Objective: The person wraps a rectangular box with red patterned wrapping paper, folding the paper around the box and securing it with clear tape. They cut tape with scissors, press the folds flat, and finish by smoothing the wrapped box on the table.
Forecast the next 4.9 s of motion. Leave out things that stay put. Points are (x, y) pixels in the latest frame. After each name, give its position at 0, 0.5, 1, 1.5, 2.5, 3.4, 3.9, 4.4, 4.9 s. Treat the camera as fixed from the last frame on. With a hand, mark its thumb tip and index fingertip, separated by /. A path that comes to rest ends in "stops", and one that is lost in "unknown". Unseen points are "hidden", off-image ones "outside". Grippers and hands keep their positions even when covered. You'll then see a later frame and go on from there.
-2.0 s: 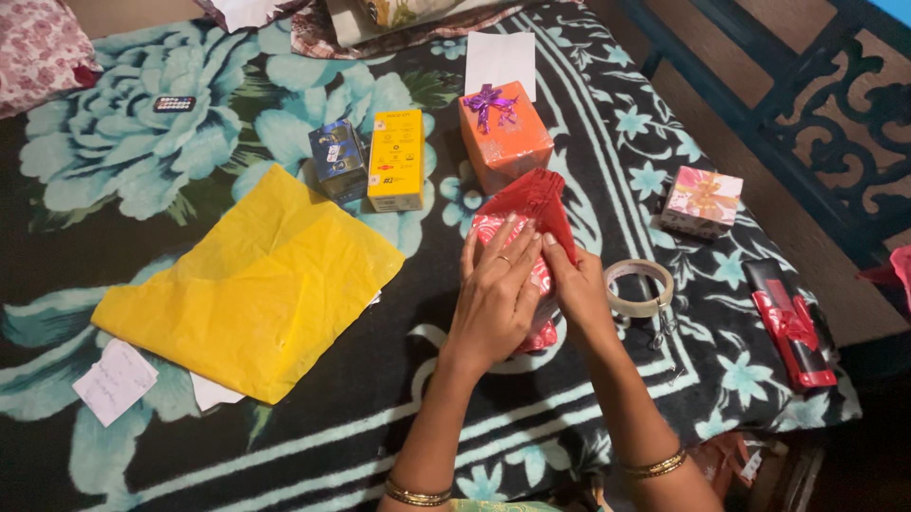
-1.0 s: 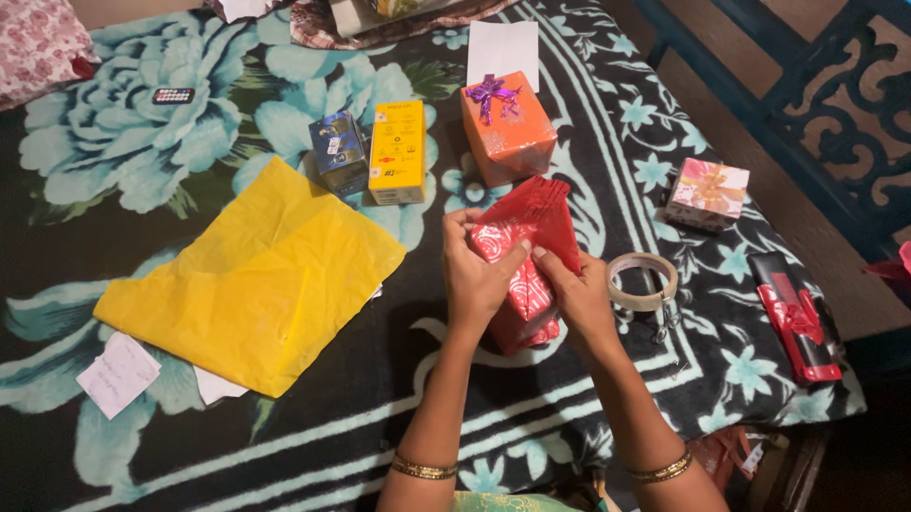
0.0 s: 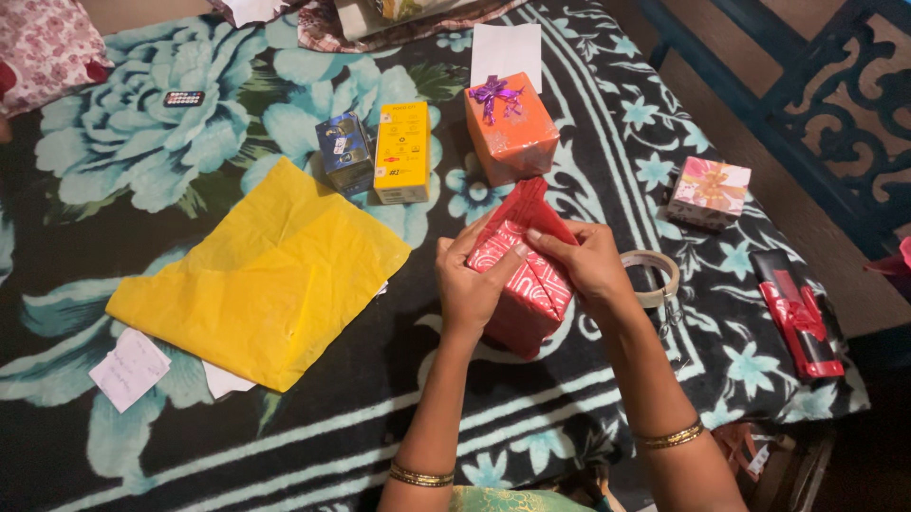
box wrapped in red patterned paper: (524, 282) (527, 285) (529, 284) (533, 284) (539, 274) (539, 272) (528, 281) (524, 266) (538, 297)
left hand: (525, 254)/(500, 214) (521, 255)/(509, 222) (510, 254)/(516, 236) (510, 263)/(528, 250) (524, 262)/(543, 254) (525, 267)/(543, 269) (587, 317)/(605, 329) (559, 285)/(578, 302) (532, 244)/(533, 226)
right hand: (534, 235)/(524, 233) (554, 202)/(539, 203) (554, 205)/(547, 191) (567, 208)/(562, 188) (575, 213)/(577, 195) (557, 235)/(551, 247) (564, 232)/(557, 234) (551, 245)/(546, 246) (555, 240)/(550, 238)

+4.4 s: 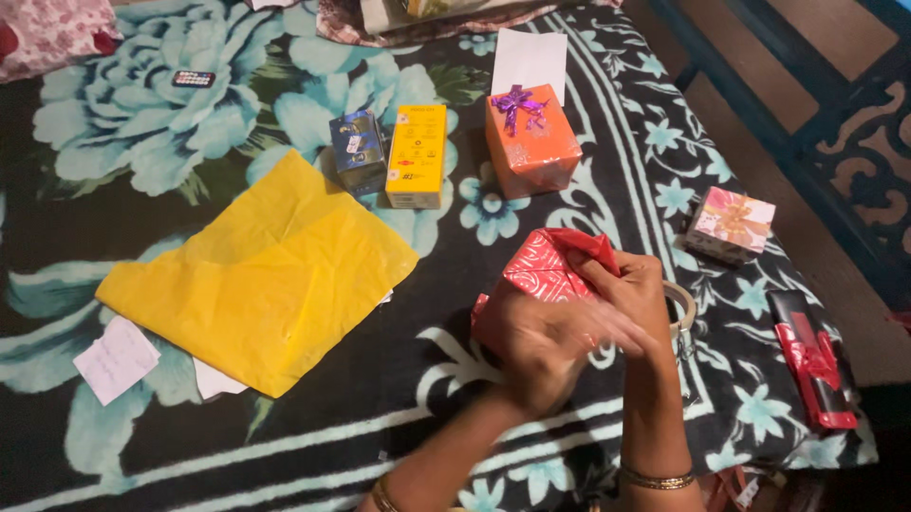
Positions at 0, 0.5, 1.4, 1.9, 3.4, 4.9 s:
box wrapped in red patterned paper: (547, 279) (560, 312) (567, 315) (560, 317) (555, 323) (572, 318)
left hand: (593, 309)/(611, 327) (559, 258)/(562, 240) (572, 274)/(564, 264) (556, 266)/(553, 261) (536, 284)/(546, 265) (555, 327)/(565, 310)
right hand: (577, 260)/(571, 260) (582, 255)/(576, 253) (581, 205)/(578, 197) (570, 264)/(564, 260) (568, 293)/(569, 278) (616, 321)/(587, 298)

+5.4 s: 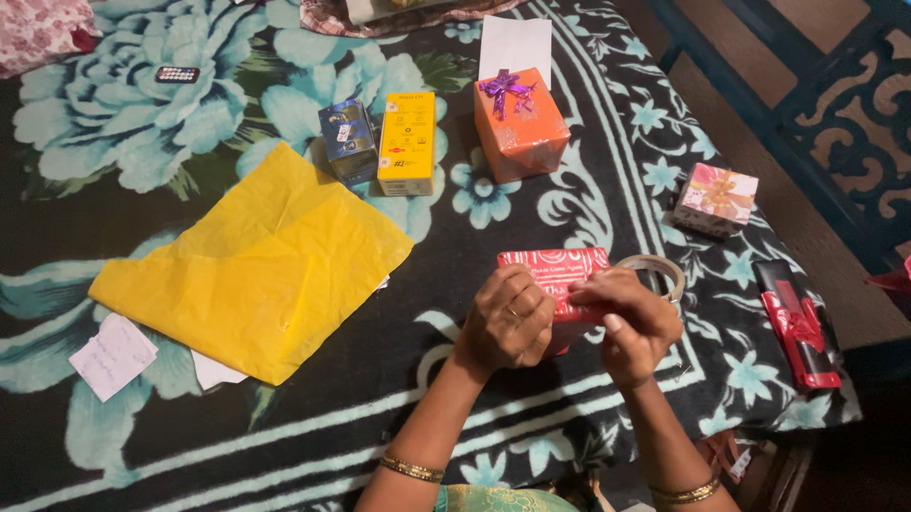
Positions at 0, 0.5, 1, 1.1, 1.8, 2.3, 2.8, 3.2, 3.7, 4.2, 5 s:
box wrapped in red patterned paper: (558, 292) (558, 276) (576, 249) (578, 247) (583, 241) (572, 224) (566, 227) (561, 226) stops
roll of clear tape: (651, 280) (651, 280) (651, 280) (651, 280) (651, 280) (684, 286) (640, 282) (638, 270) (625, 274) (629, 279) (617, 277)
small metal scissors: hidden hidden (671, 329) (671, 329) (669, 327) (682, 306) (661, 295) (648, 285) (646, 276) (660, 285) (760, 273)
left hand: (548, 318)/(549, 299) (539, 294)/(545, 281) (552, 273)/(568, 257) (551, 275)/(571, 259) (561, 272)/(575, 269) (587, 262)/(587, 255) (623, 280)/(613, 263) (616, 277)/(601, 275) (614, 274)/(597, 277) (616, 283)/(600, 283) (599, 282)/(587, 281)
right hand: (610, 324)/(593, 282) (565, 320)/(600, 238) (644, 290)/(682, 242) (691, 297)/(707, 270) (661, 339)/(681, 309) (671, 322)/(678, 304) (648, 320)/(652, 292) (645, 313)/(643, 295) (648, 299)/(664, 284) (672, 312)/(658, 292) (707, 277)/(758, 270)

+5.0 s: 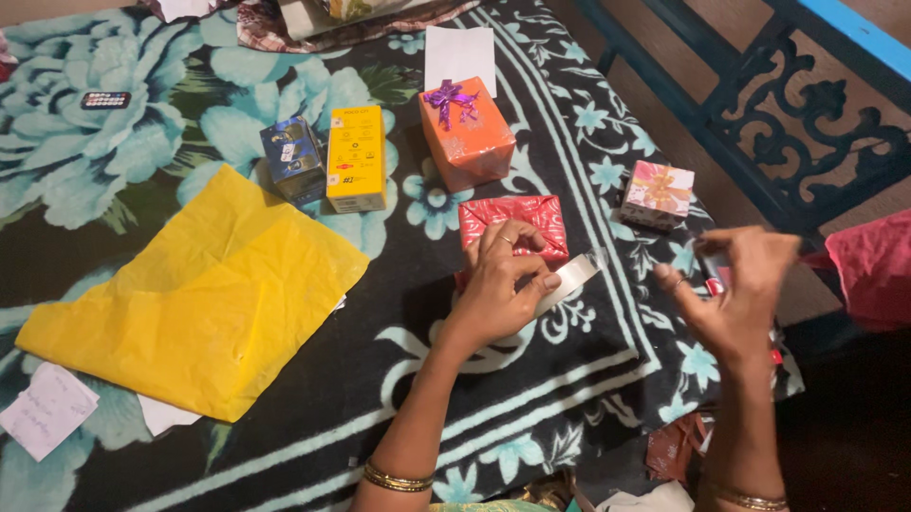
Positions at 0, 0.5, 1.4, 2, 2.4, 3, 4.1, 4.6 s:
roll of clear tape: (567, 282) (572, 288) (576, 309) (565, 313) (557, 291) (557, 291) (567, 294) (592, 321)
small metal scissors: (700, 263) (612, 271) (618, 258) (603, 263) (640, 273) (617, 266) (641, 296) (620, 269)
left hand: (556, 283)/(545, 283) (565, 286)/(551, 285) (554, 264)/(562, 257) (553, 265)/(557, 258) (558, 263)/(556, 256) (560, 270)/(558, 261) (573, 276)/(563, 271) (562, 281)/(573, 273)
right hand: (655, 270)/(699, 260) (587, 274)/(594, 252) (578, 281)/(579, 264) (570, 289)/(570, 276) (591, 271)/(603, 249) (576, 269)/(592, 261) (596, 292)/(621, 291) (581, 297)/(582, 287)

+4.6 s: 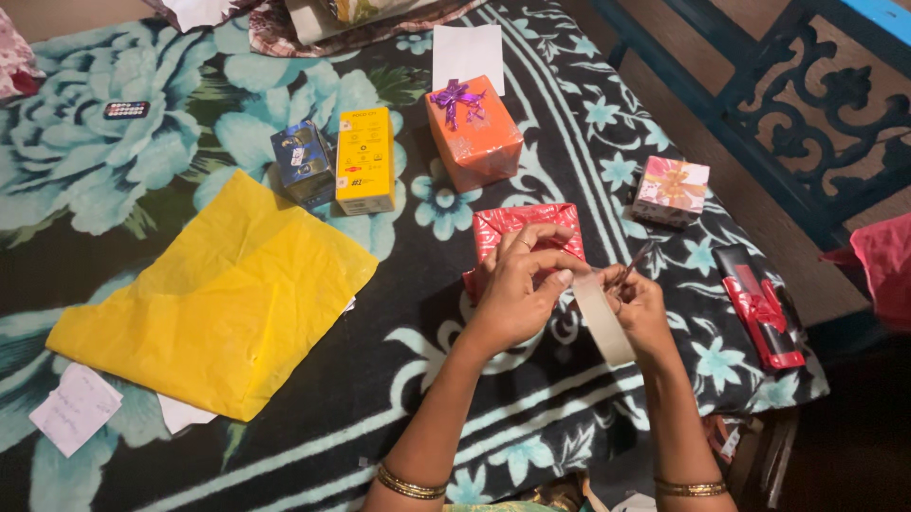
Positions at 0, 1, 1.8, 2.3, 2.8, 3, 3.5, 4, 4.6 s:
roll of clear tape: (604, 319) (575, 320) (565, 315) (565, 317) (562, 319) stops
small metal scissors: (633, 266) (607, 303) (610, 299) (601, 291) (604, 292) (603, 293) (596, 293) (606, 275) (590, 303)
left hand: (571, 278)/(582, 270) (572, 291)/(573, 268) (576, 281)/(582, 264) (580, 281)/(585, 262) (578, 283)/(584, 265) (576, 283)/(582, 265) (572, 287)/(583, 232) (572, 278)/(577, 218) (573, 283)/(579, 221)
right hand: (594, 295)/(595, 284) (574, 315)/(573, 311) (604, 327)/(622, 296) (607, 314)/(625, 301) (606, 313)/(626, 305) (612, 312)/(618, 301) (608, 319)/(612, 298) (597, 291)/(633, 270) (596, 321)/(607, 306)

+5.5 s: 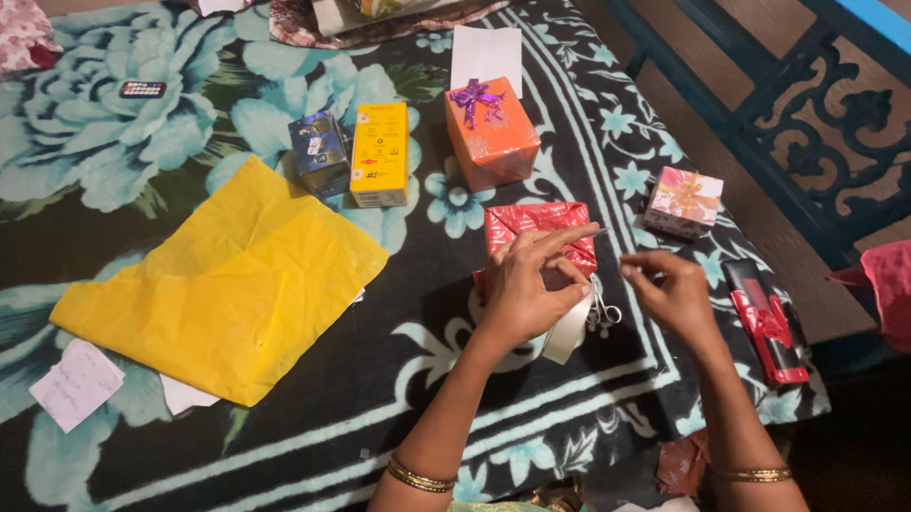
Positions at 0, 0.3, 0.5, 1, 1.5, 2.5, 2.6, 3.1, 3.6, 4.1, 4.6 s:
box wrapped in red patterned paper: (539, 240) (539, 240) (538, 242) (536, 239) (530, 244) (544, 256) (545, 256) (566, 262) stops
roll of clear tape: (568, 324) (565, 325) (567, 327) (557, 319) (558, 312) (545, 312) (545, 313) (558, 321) (561, 318) (562, 319) (556, 323)
small piece of clear tape: (602, 229) (605, 233) (605, 234) (621, 237) (544, 199) (594, 201) (595, 204) (585, 285) (575, 278) stops
left hand: (587, 288)/(597, 228) (588, 291)/(600, 231) (589, 289)/(601, 231) (582, 281)/(547, 193) (572, 294)/(548, 215) (541, 301)/(532, 241) (547, 301)/(535, 242) (565, 310)/(553, 250) (565, 308)/(559, 247) (567, 309)/(560, 248) (564, 311)/(572, 266)
right hand: (625, 272)/(624, 262) (614, 246)/(620, 216) (604, 242)/(610, 220) (635, 238)/(629, 235) (573, 230)/(570, 183) (593, 242)/(606, 207) (594, 244)/(608, 210) (627, 354)/(597, 294) (617, 365)/(576, 287) stops

